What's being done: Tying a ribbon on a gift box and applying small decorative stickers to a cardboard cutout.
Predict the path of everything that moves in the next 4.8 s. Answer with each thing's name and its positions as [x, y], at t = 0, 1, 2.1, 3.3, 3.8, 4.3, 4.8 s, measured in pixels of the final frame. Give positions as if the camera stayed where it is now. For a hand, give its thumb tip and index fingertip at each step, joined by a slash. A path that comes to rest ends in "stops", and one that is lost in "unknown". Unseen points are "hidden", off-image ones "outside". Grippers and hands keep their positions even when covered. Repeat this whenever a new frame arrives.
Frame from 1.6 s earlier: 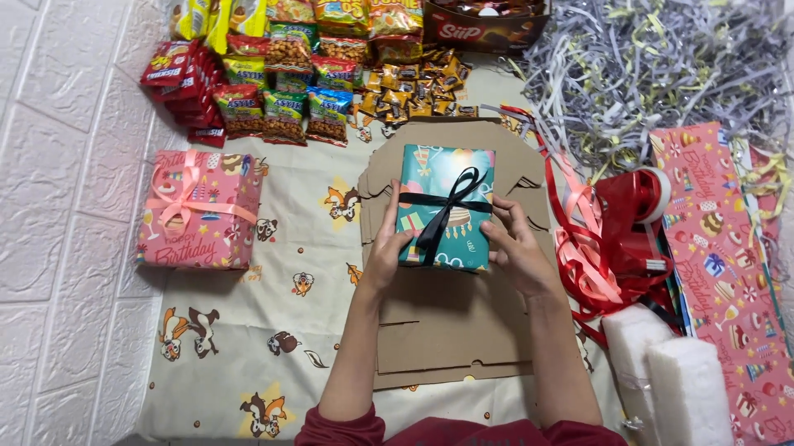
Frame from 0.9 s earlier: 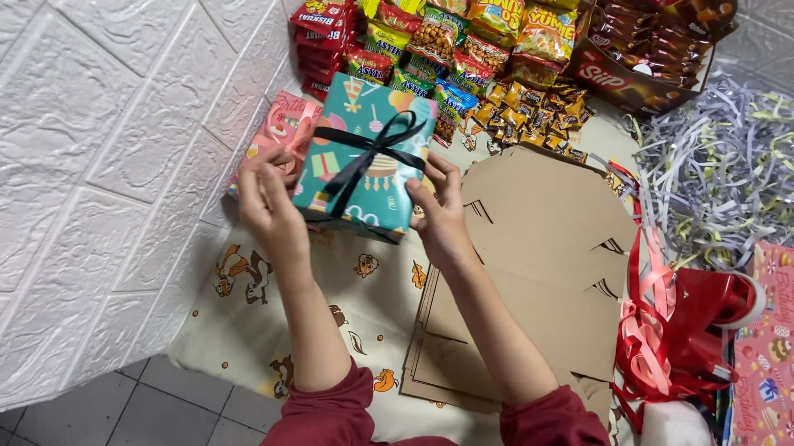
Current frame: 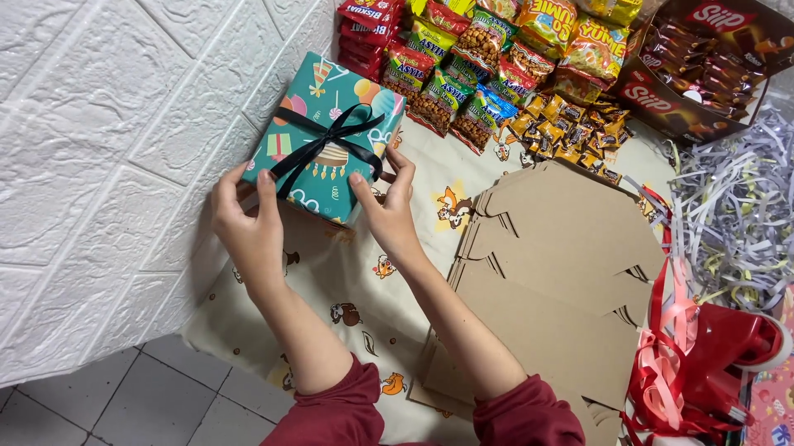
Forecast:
teal gift box with black ribbon: [325, 139] [307, 135] stops
cardboard box cutout with red underside: [546, 295] [546, 295] [546, 295] [546, 295] [546, 295] [565, 299] [571, 294]
left hand: [261, 172]/[246, 165] [339, 260]/[341, 225] [551, 272]/[555, 236] [532, 215]/[532, 189] [561, 268]/[566, 248] [561, 268]/[567, 243] [568, 271]/[585, 257]
right hand: [353, 175]/[389, 150] [555, 225]/[587, 207] [596, 289]/[623, 269] [619, 321]/[639, 297] [622, 309]/[630, 285] [645, 294]/[654, 283] [669, 301]/[677, 290]

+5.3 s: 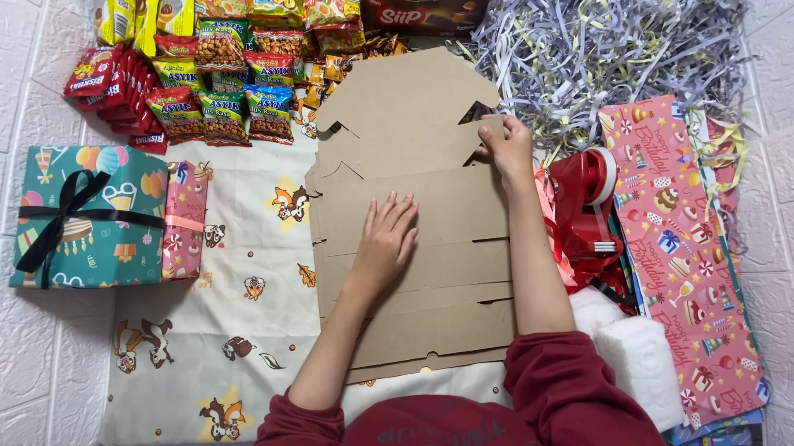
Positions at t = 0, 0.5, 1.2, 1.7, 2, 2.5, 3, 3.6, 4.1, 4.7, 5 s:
left hand: [418, 230]/[418, 205] [417, 232]/[416, 205] [435, 255]/[416, 208] [437, 253]/[418, 206] [433, 251]/[419, 205] [439, 248]/[419, 204] [438, 249]/[419, 203] [461, 263]/[426, 207] [461, 261]/[460, 215] [459, 262]/[474, 239] [459, 262]/[474, 239]
right hand: [482, 126]/[488, 116] [506, 197]/[504, 188] [494, 254]/[506, 237] [482, 259]/[506, 227] [426, 278]/[449, 238] [441, 270]/[459, 233] [497, 270]/[467, 253] [500, 270]/[472, 247] [479, 267]/[469, 243] [483, 285]/[470, 256] [482, 296]/[469, 266]

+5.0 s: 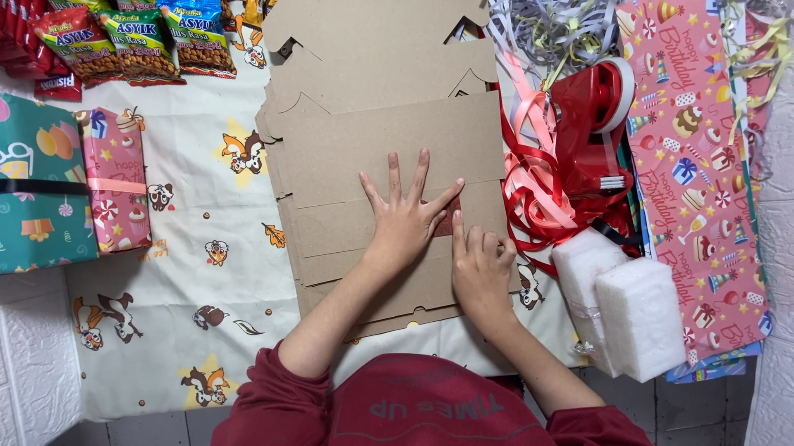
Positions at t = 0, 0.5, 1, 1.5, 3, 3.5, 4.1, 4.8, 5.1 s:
left hand: [444, 212]/[461, 186] [445, 212]/[459, 186] [434, 214]/[416, 148] [287, 220]/[303, 207] [416, 270]/[377, 226] [419, 273]/[382, 226] [397, 309]/[407, 305] [354, 209]/[347, 153] [355, 209]/[347, 153]
right hand: [471, 249]/[456, 216] [472, 267]/[459, 234] [458, 220]/[432, 181] [386, 215]/[390, 179] [408, 200]/[397, 173] [405, 215]/[376, 206] [389, 227]/[354, 226] [365, 248]/[346, 225] [368, 254]/[348, 228]

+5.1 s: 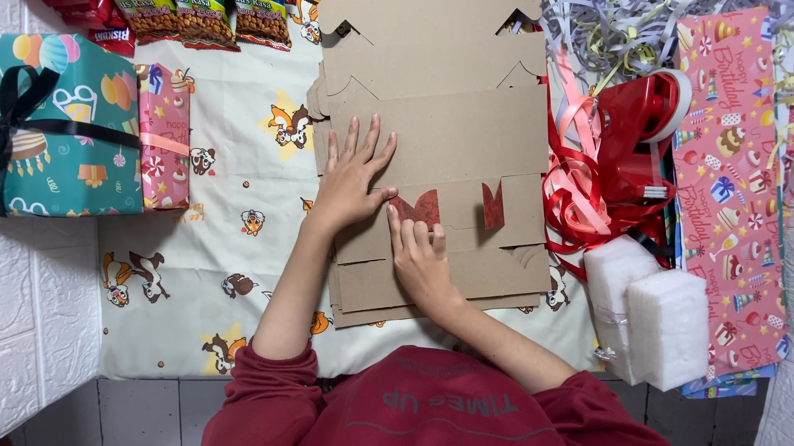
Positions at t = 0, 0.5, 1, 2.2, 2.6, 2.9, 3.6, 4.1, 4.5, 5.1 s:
cardboard box cutout with red underside: [434, 99] [436, 100] [440, 101] [436, 129] [438, 131] [435, 132] [434, 127] stops
left hand: [398, 192]/[398, 136] [399, 192]/[398, 136] [400, 194]/[398, 137] [408, 226]/[407, 171] [408, 226]/[407, 172] [408, 227]/[406, 171] [508, 127]/[494, 70] stops
right hand: [408, 238]/[391, 211] [410, 258]/[392, 226] [419, 270]/[396, 259] [509, 212]/[522, 186] [463, 211]/[490, 187] [451, 213]/[477, 189] [451, 212]/[476, 187] [512, 185]/[503, 165] [520, 183]/[499, 147] [522, 215]/[501, 174]

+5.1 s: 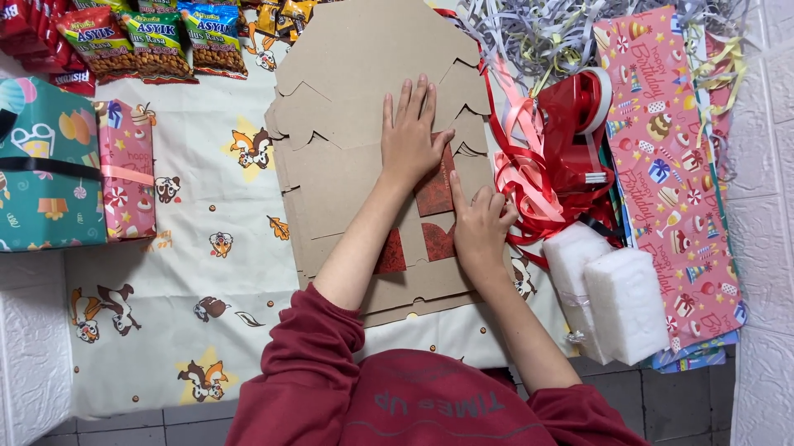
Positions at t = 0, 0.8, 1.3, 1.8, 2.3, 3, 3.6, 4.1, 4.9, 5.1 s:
left hand: [452, 131]/[433, 85] [453, 129]/[434, 86] [441, 118]/[435, 89] [374, 110]/[386, 92] [307, 180]/[304, 151] [322, 205]/[312, 178] [379, 176]/[384, 154] [389, 183]/[384, 148] [410, 185]/[386, 148] unknown
right hand: [478, 212]/[453, 175] [484, 239]/[459, 201] [474, 199]/[446, 170] [401, 189]/[408, 157] unknown

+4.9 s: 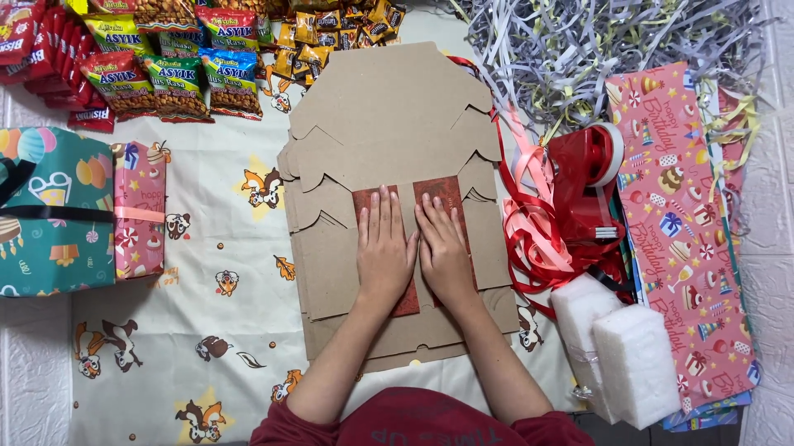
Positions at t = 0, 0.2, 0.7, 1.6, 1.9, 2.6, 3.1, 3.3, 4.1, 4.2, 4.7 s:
right hand: [421, 234]/[413, 206] [421, 234]/[413, 206] [423, 234]/[413, 205] [426, 233]/[413, 207] [402, 243]/[369, 228] [374, 222]/[352, 194] [384, 237]/[370, 206] [386, 242]/[372, 212] [371, 280]/[352, 257] [370, 284]/[353, 261] [362, 311]/[352, 290]

